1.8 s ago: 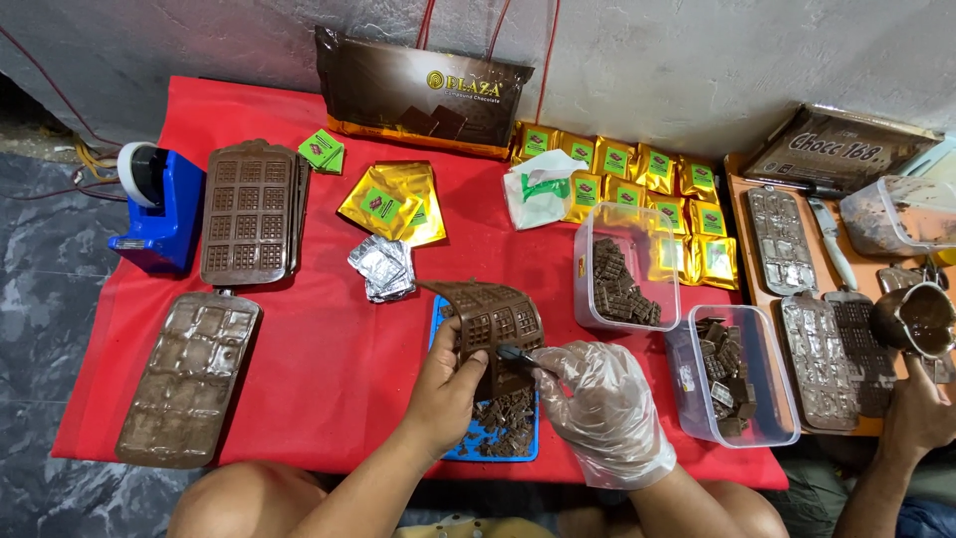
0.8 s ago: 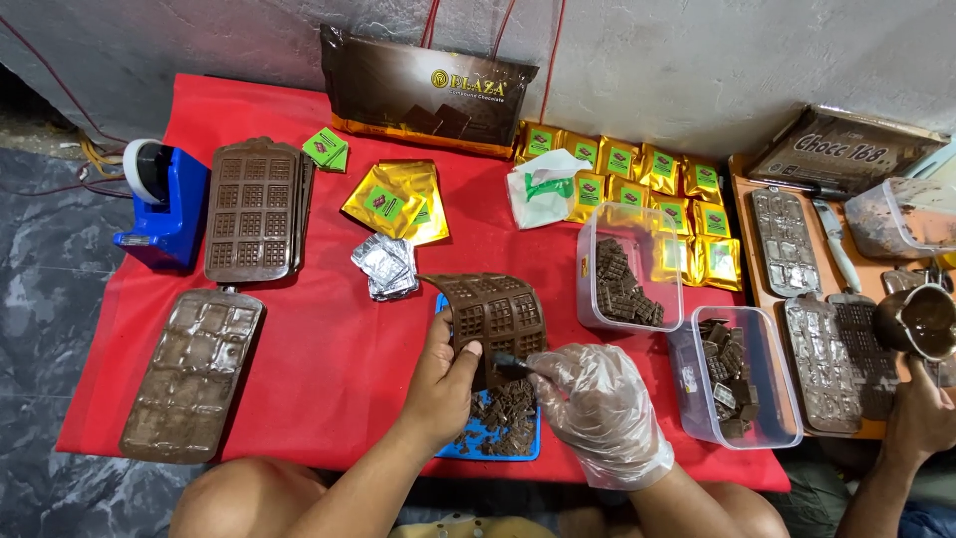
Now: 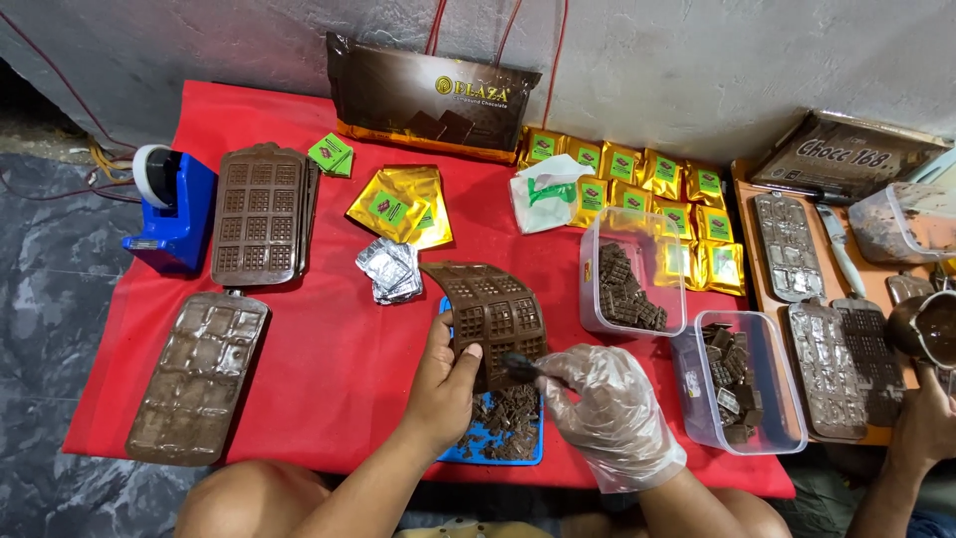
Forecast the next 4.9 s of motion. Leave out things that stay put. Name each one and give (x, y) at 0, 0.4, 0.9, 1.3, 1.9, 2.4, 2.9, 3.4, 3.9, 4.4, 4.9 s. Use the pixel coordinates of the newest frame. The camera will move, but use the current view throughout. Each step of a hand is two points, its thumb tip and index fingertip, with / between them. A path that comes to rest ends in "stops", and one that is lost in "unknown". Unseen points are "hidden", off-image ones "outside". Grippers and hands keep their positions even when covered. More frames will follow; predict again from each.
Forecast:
brown silicone waffle-pattern chocolate mold: (494, 317) (497, 314) (498, 331) (493, 334) (492, 331) (490, 330) (489, 329) (498, 344) (502, 354) stops
black-handled scissors: (538, 372) (540, 365) (551, 357) (543, 370) (543, 370) (539, 379) (541, 372) (554, 359) (565, 355) (569, 353) (574, 355)
left hand: (477, 345)/(479, 318) (480, 346)/(482, 314) (476, 347)/(475, 317) (475, 349)/(465, 314) (475, 349)/(466, 314) (473, 348)/(464, 313) (471, 347)/(465, 312) (488, 358)/(487, 332) (495, 365)/(512, 346) (484, 362)/(500, 343) (487, 365)/(501, 346)
right hand: (543, 372)/(542, 366) (546, 368)/(544, 360) (556, 360)/(549, 349) (552, 369)/(542, 361) (553, 370)/(543, 360) (543, 379)/(537, 369) (544, 373)/(537, 366) (547, 361)/(554, 354) (550, 360)/(544, 348) (569, 350)/(565, 340) (572, 353)/(571, 344)

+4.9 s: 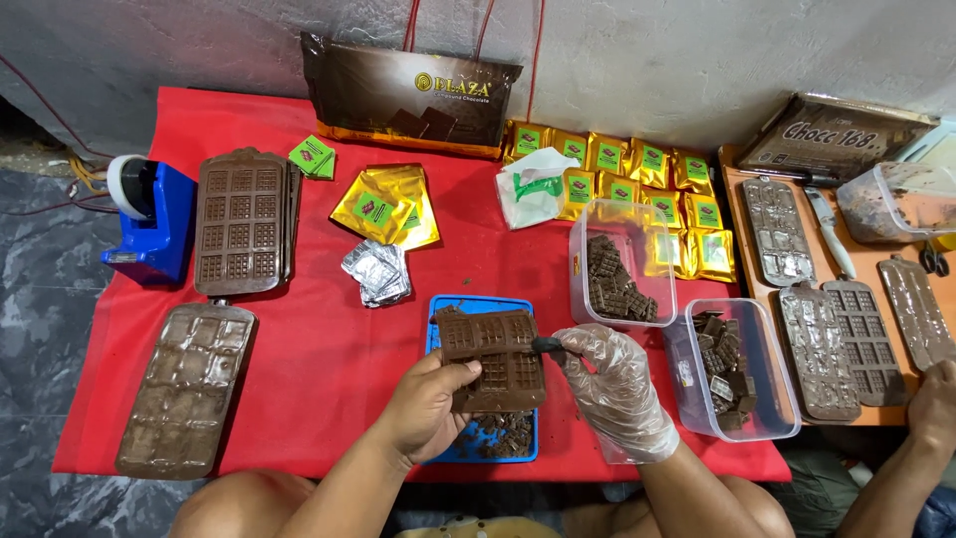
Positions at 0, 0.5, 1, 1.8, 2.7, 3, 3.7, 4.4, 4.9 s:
brown silicone waffle-pattern chocolate mold: (490, 356) (489, 354) (484, 351) (475, 331) (473, 329) (469, 327) (471, 333) (476, 339) (475, 344)
black-handled scissors: (563, 351) (567, 353) (566, 358) (560, 365) (561, 373) (558, 373) (557, 376) (567, 356) (567, 364)
left hand: (477, 365)/(491, 344) (476, 366)/(489, 344) (470, 359)/(484, 338) (467, 353)/(491, 328) (470, 368)/(488, 330) (470, 372)/(491, 331) (467, 383)/(483, 351) (467, 393)/(485, 357) (461, 389)/(495, 341)
right hand: (561, 349)/(560, 340) (563, 353)/(554, 343) (556, 358)/(545, 347) (556, 363)/(548, 353) (548, 368)/(565, 372) (552, 371)/(561, 381) (552, 376)/(562, 387) (565, 357)/(566, 348) (561, 363)/(555, 352)

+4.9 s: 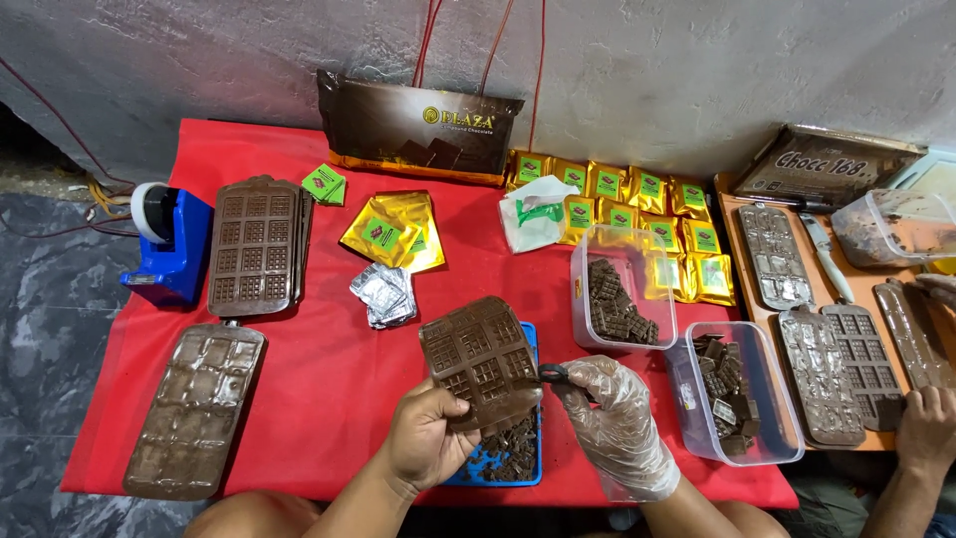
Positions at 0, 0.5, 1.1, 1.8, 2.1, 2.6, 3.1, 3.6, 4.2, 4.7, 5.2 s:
brown silicone waffle-pattern chocolate mold: (480, 363) (481, 363) (476, 360) (474, 355) (473, 351) (473, 344) (470, 343) (465, 344) (473, 349) (473, 348) (480, 353)
black-handled scissors: (569, 383) (570, 391) (563, 387) (554, 388) (567, 377) (545, 393) (540, 389) (532, 380) (539, 381) (548, 384) (566, 372)
left hand: (465, 407)/(498, 360) (464, 405)/(487, 354) (465, 410)/(485, 363) (469, 406)/(483, 369) (469, 408)/(483, 357) (474, 403)/(480, 368) (477, 393)/(491, 362) (483, 402)/(507, 379) (490, 403)/(511, 344) (487, 407)/(516, 375) (491, 401)/(497, 339)
right hand: (563, 382)/(557, 371) (558, 387)/(558, 380) (559, 384)/(550, 372) (544, 389)/(545, 373) (559, 378)/(559, 364) (539, 393)/(538, 379) (538, 390)/(539, 380) (539, 385)/(538, 372) (545, 383)/(539, 373) (548, 383)/(542, 375) (563, 375)/(562, 365)

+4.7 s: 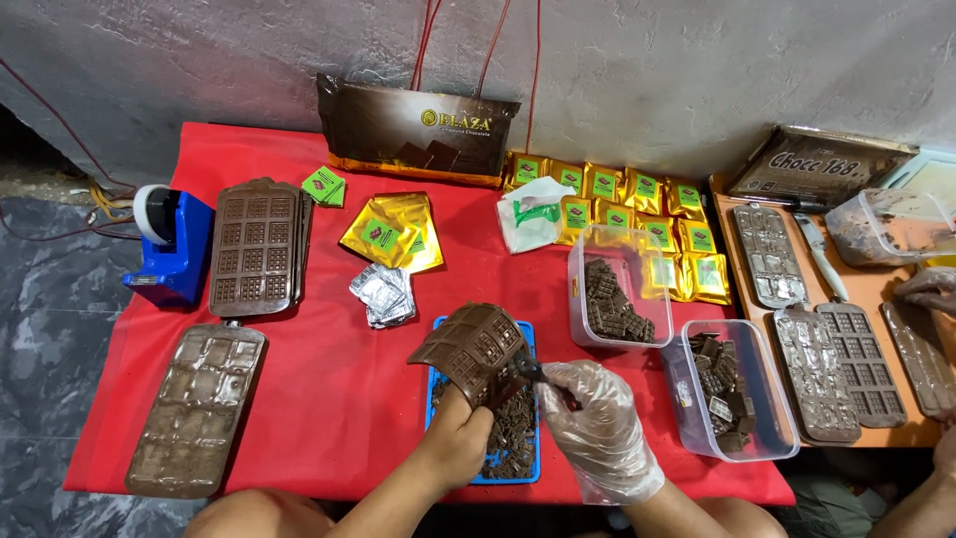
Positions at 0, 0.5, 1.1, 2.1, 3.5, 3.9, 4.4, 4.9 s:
black-handled scissors: (547, 383) (564, 372) (542, 389) (537, 392) (537, 396) (536, 391) (536, 389) (553, 377)
left hand: (486, 406)/(515, 374) (491, 401)/(496, 339) (479, 391)/(493, 359) (486, 394)/(507, 380) (487, 391)/(498, 363) (488, 391)/(495, 357) (487, 390)/(503, 358) (479, 392)/(483, 364)
right hand: (547, 382)/(540, 374) (561, 374)/(561, 364) (544, 389)/(538, 379) (536, 391)/(538, 380) (536, 397)/(536, 385) (544, 391)/(539, 381) (543, 387)/(541, 381) (560, 377)/(550, 373)

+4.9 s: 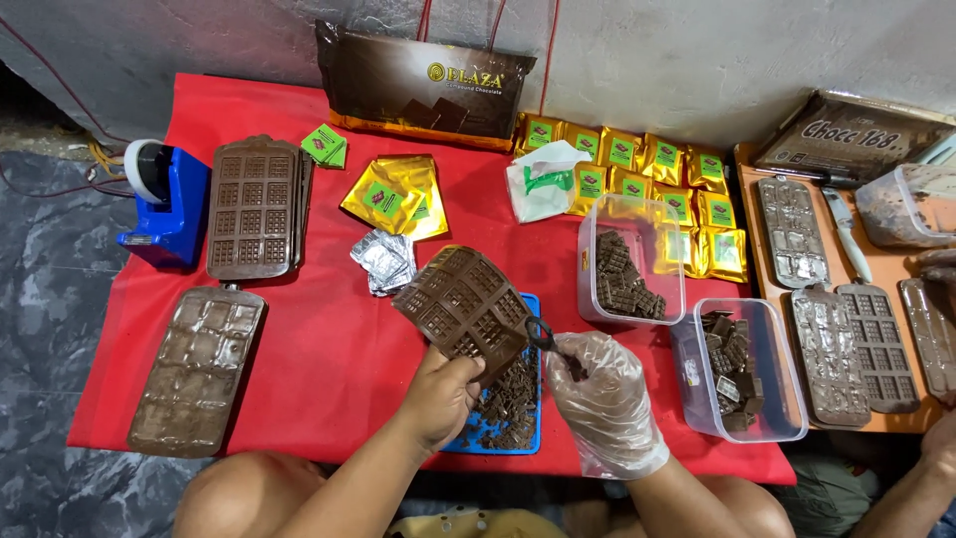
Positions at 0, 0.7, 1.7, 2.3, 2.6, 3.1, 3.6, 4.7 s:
black-handled scissors: (556, 350) (538, 360) (537, 358) (534, 365) (538, 363) (541, 362) (520, 376) (548, 370)
left hand: (479, 361)/(485, 334) (485, 363)/(492, 332) (481, 360)/(483, 319) (480, 361)/(486, 323) (480, 362)/(483, 333) (476, 380)/(481, 353) (481, 382)/(497, 347) (476, 368)/(493, 317)
right hand: (563, 350)/(553, 346) (541, 362)/(539, 356) (540, 358)/(540, 348) (533, 363)/(533, 354) (535, 361)/(538, 355) (539, 361)/(544, 353) (526, 374)/(522, 370) (541, 373)/(542, 366)

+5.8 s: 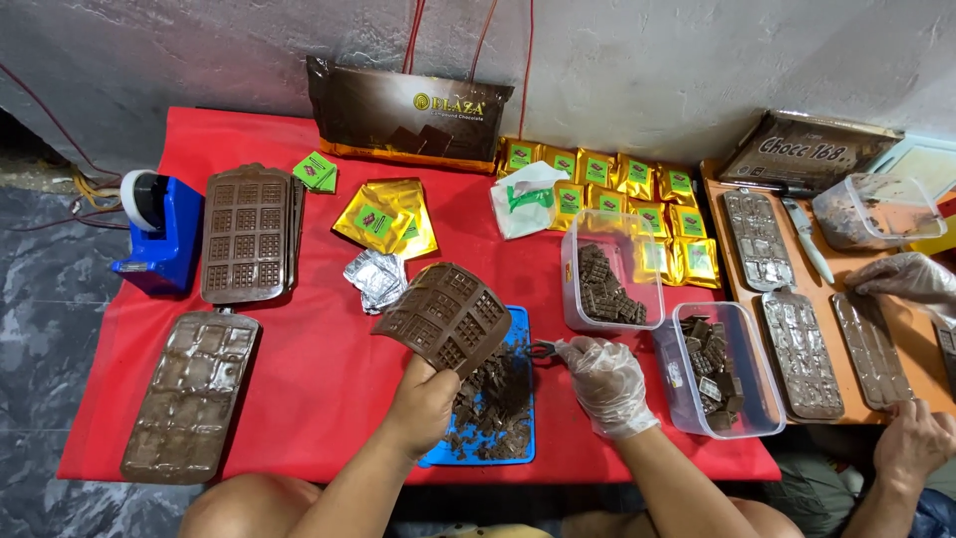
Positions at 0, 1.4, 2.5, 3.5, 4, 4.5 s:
brown silicone waffle-pattern chocolate mold: (445, 320) (473, 364) (480, 360) (482, 367) (516, 343) (484, 365)
black-handled scissors: (560, 351) (573, 373) (618, 400) stops
left hand: (457, 370)/(477, 329) (457, 364)/(462, 336) (467, 362)/(476, 339) (457, 359)/(463, 337) (511, 402)/(525, 362) (467, 354)/(477, 328)
right hand: (570, 346)/(559, 340) (562, 368)/(563, 376) (478, 423)/(469, 370) (494, 392)/(520, 332) (527, 367)/(519, 326) (519, 365)/(531, 315)

